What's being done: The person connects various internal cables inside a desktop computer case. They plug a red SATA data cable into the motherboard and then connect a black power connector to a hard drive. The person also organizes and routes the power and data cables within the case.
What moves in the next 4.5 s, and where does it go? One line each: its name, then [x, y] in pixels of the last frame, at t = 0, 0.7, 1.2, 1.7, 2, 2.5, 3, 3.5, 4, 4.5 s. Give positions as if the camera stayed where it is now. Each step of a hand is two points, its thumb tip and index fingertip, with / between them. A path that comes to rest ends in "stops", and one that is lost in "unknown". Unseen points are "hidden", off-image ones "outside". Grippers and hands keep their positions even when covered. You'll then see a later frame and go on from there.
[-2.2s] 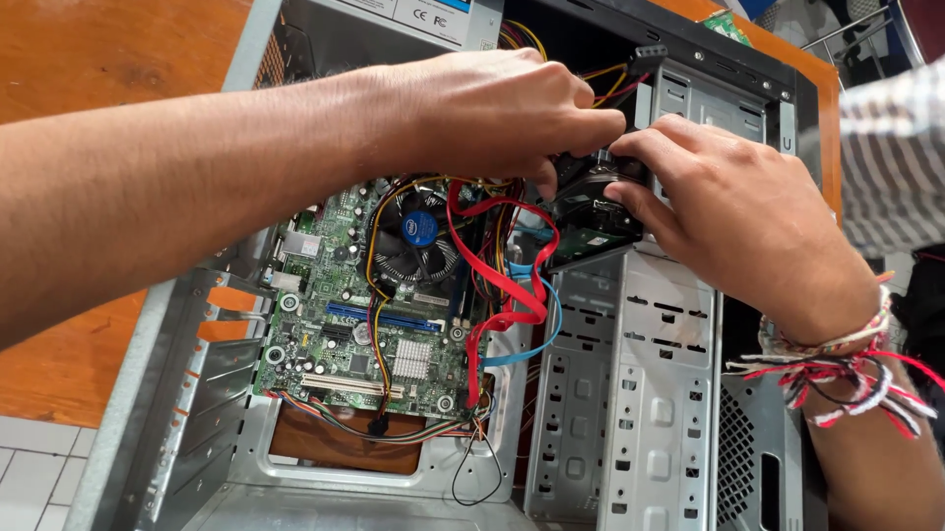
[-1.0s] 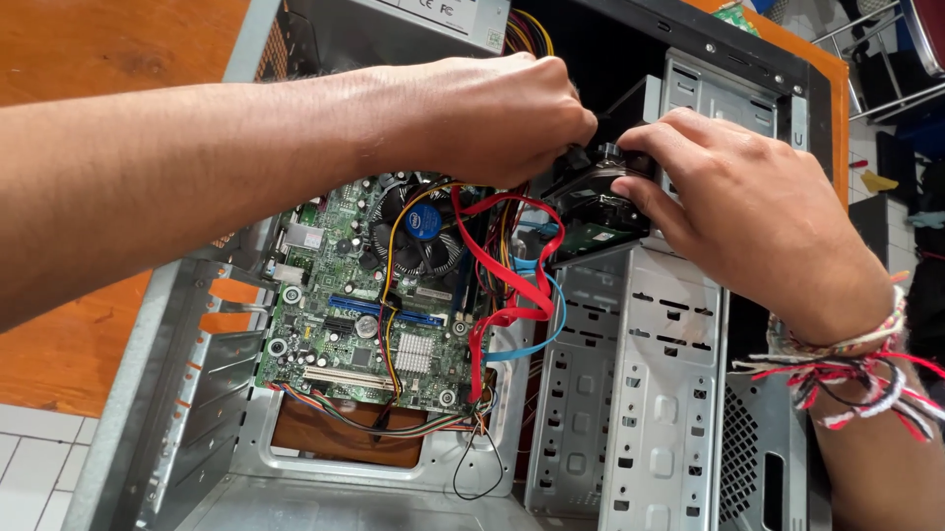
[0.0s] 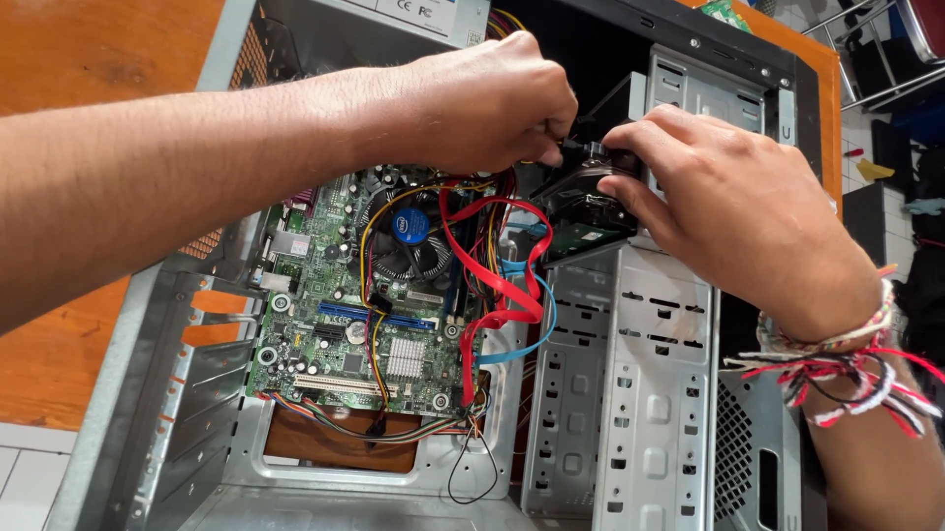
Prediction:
black power plug with colored wires: hidden hidden hidden hidden hidden hidden hidden hidden [591, 63] [600, 90]
left hand: [544, 149]/[519, 151] [542, 147]/[516, 146] [554, 152]/[514, 148] [556, 161]/[531, 153] [559, 160]/[527, 147] [554, 160]/[530, 149] [529, 121]/[526, 134] [540, 129]/[526, 110] [547, 85]/[544, 74] [598, 98]/[600, 61]
right hand: [613, 186]/[621, 144] [612, 187]/[620, 144] [611, 187]/[618, 142] [611, 177]/[610, 148] [613, 175]/[613, 155] [612, 176]/[608, 144] [609, 178]/[615, 141] [611, 173]/[613, 142] [614, 173]/[617, 142] [616, 127]/[672, 91]

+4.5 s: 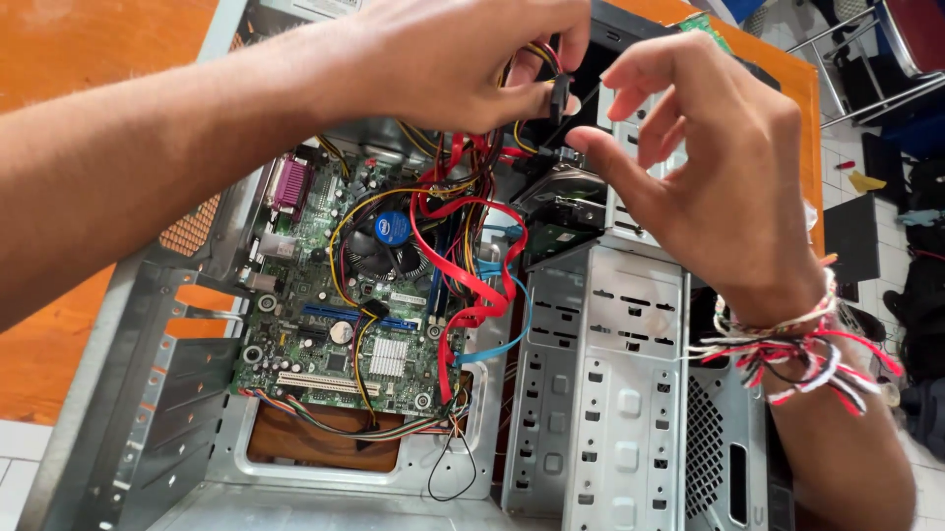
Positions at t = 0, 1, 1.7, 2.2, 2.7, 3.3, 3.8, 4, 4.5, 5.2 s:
yellow-red power cable with black Molex plugs: [366, 322] [356, 332] [396, 291] [526, 319] [587, 182] [600, 177] [570, 159] [576, 140] [570, 93] [586, 109]
left hand: [556, 104]/[556, 70] [529, 110]/[564, 76] unknown
right hand: [565, 128]/[613, 95] [364, 377]/[387, 388] [391, 348]/[428, 379] [483, 321]/[468, 287] [522, 179]/[523, 157] [559, 159]/[579, 123] [576, 122]/[574, 101] [599, 150]/[580, 119] [583, 120]/[602, 68] [576, 129]/[617, 102]

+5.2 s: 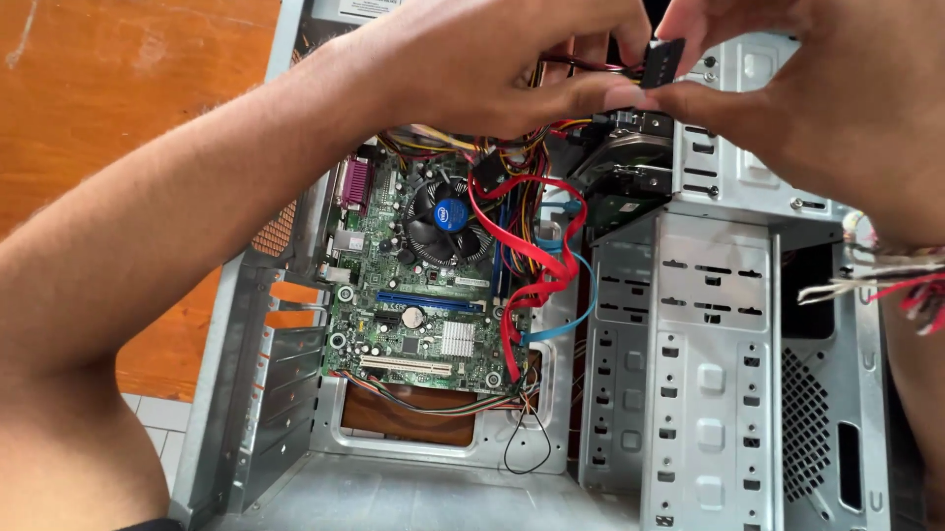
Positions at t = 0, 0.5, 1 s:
yellow-red power cable with black Molex plugs: [650, 66] [620, 108] [608, 141]
left hand: [630, 99]/[623, 78] [618, 112]/[635, 108] [607, 153]/[614, 164]
right hand: [638, 90]/[683, 54] [603, 154]/[652, 112] [615, 182]/[619, 115]

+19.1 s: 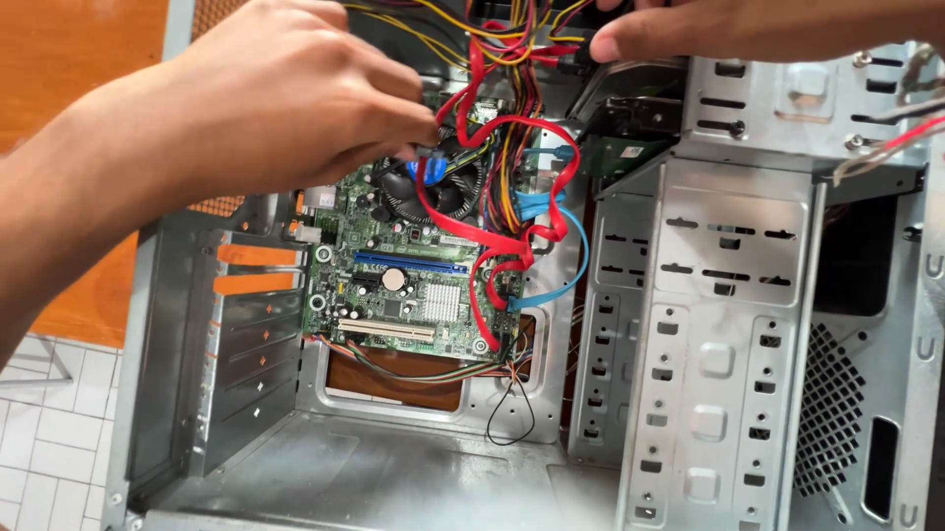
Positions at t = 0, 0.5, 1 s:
left hand: [417, 135]/[392, 148] [454, 162]/[469, 153] [495, 171]/[495, 171]

